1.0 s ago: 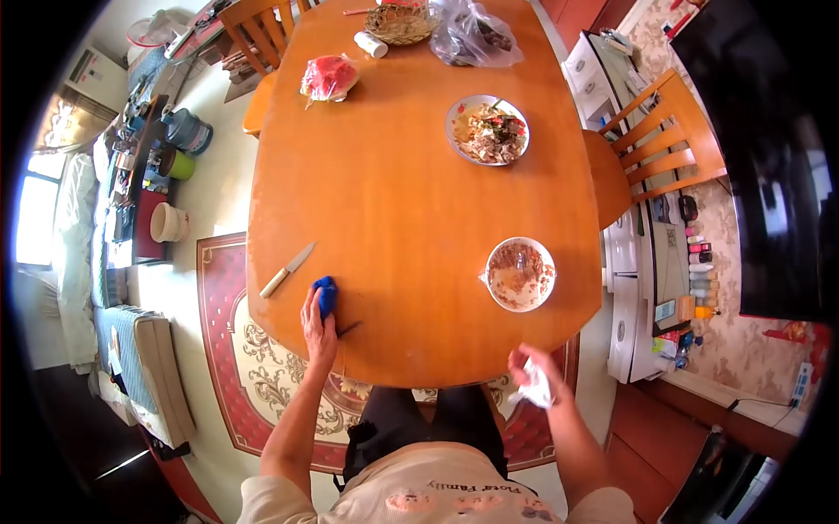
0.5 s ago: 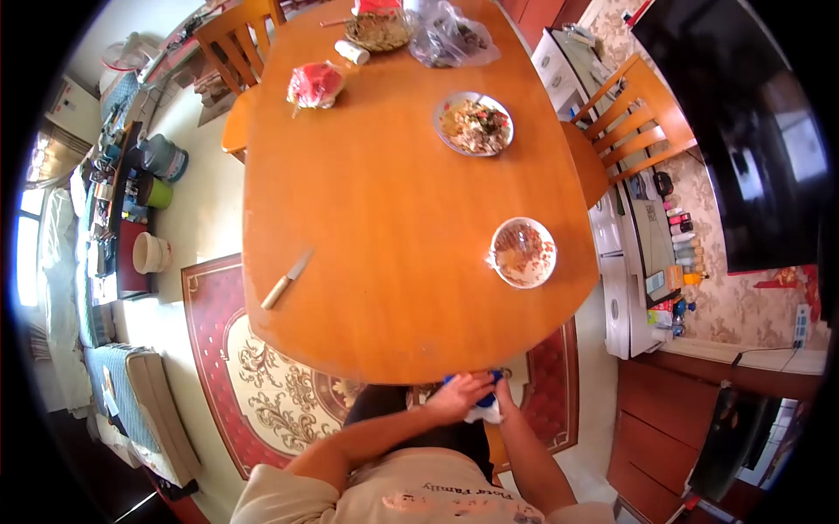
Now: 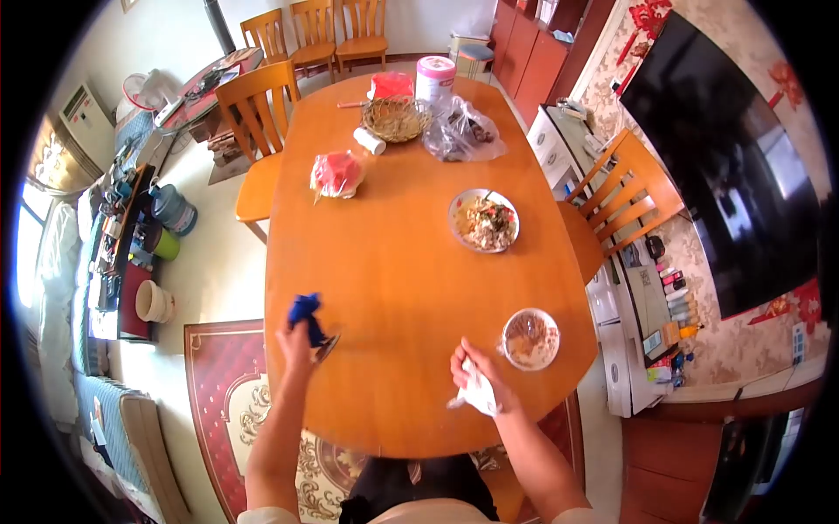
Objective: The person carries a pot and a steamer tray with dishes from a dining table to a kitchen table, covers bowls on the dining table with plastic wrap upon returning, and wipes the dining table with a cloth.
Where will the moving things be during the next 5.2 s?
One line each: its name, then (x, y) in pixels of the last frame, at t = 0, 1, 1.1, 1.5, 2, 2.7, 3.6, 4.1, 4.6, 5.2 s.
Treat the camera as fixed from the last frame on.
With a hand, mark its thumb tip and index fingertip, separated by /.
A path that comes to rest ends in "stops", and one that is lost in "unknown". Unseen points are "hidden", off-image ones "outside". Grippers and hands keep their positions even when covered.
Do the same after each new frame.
blue cleaning cloth: (305, 316) (402, 186) (433, 179) (470, 309) (494, 287) (307, 265) (454, 334) (403, 345) (469, 413) (411, 386)
crumpled white tissue: (476, 390) (534, 297) (549, 304) (570, 318) (561, 324) (457, 330) (470, 484) (461, 490) (468, 483) (452, 483)
large bowl of mixed food: (484, 220) (525, 235) (542, 244) (567, 254) (546, 249) (445, 263) stops
left hand: (305, 317)/(309, 304) (406, 197)/(400, 178) (434, 191)/(433, 172) (457, 316)/(473, 311) (482, 297)/(495, 290) (310, 288)/(314, 269) (439, 351)/(456, 337) (387, 360)/(401, 346) (458, 427)/(473, 415) (406, 403)/(415, 390)
right hand: (468, 343)/(464, 358) (539, 265)/(530, 273) (555, 275)/(547, 282) (578, 289)/(572, 292) (566, 286)/(559, 293) (460, 295)/(452, 305) (474, 458)/(476, 463) (464, 465)/(462, 464) (476, 453)/(470, 462) (451, 454)/(445, 462)

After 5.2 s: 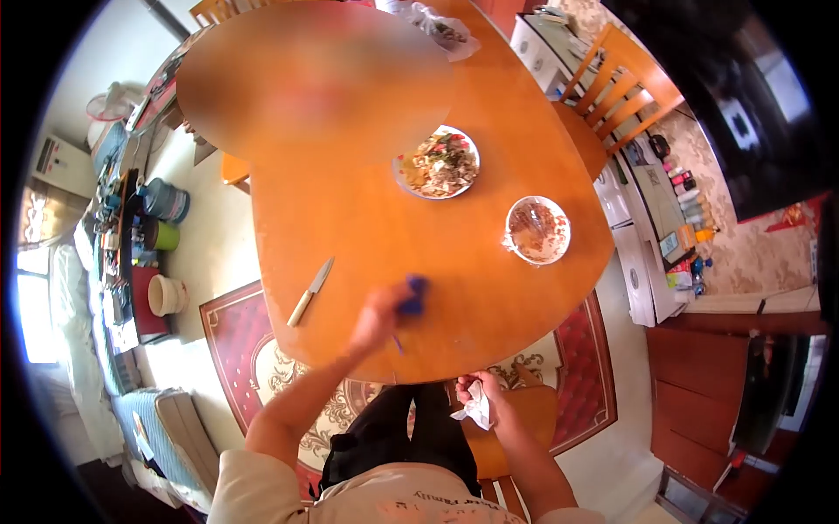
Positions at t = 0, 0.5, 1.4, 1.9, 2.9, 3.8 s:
blue cleaning cloth: (412, 296) (386, 405) (149, 379) (115, 335) (140, 307) (122, 288)
crumpled white tissue: (476, 406) (410, 431) (153, 361) (114, 315) hidden hidden
left hand: (410, 317)/(417, 300) (373, 415)/(386, 400) (146, 381)/(149, 371) (112, 335)/(115, 328) (139, 307)/(140, 304) (114, 295)/(117, 288)
right hand: (471, 372)/(466, 382) (400, 389)/(393, 399) (145, 344)/(144, 351) (108, 297)/(109, 303) (123, 299)/(125, 298) (131, 278)/(132, 282)

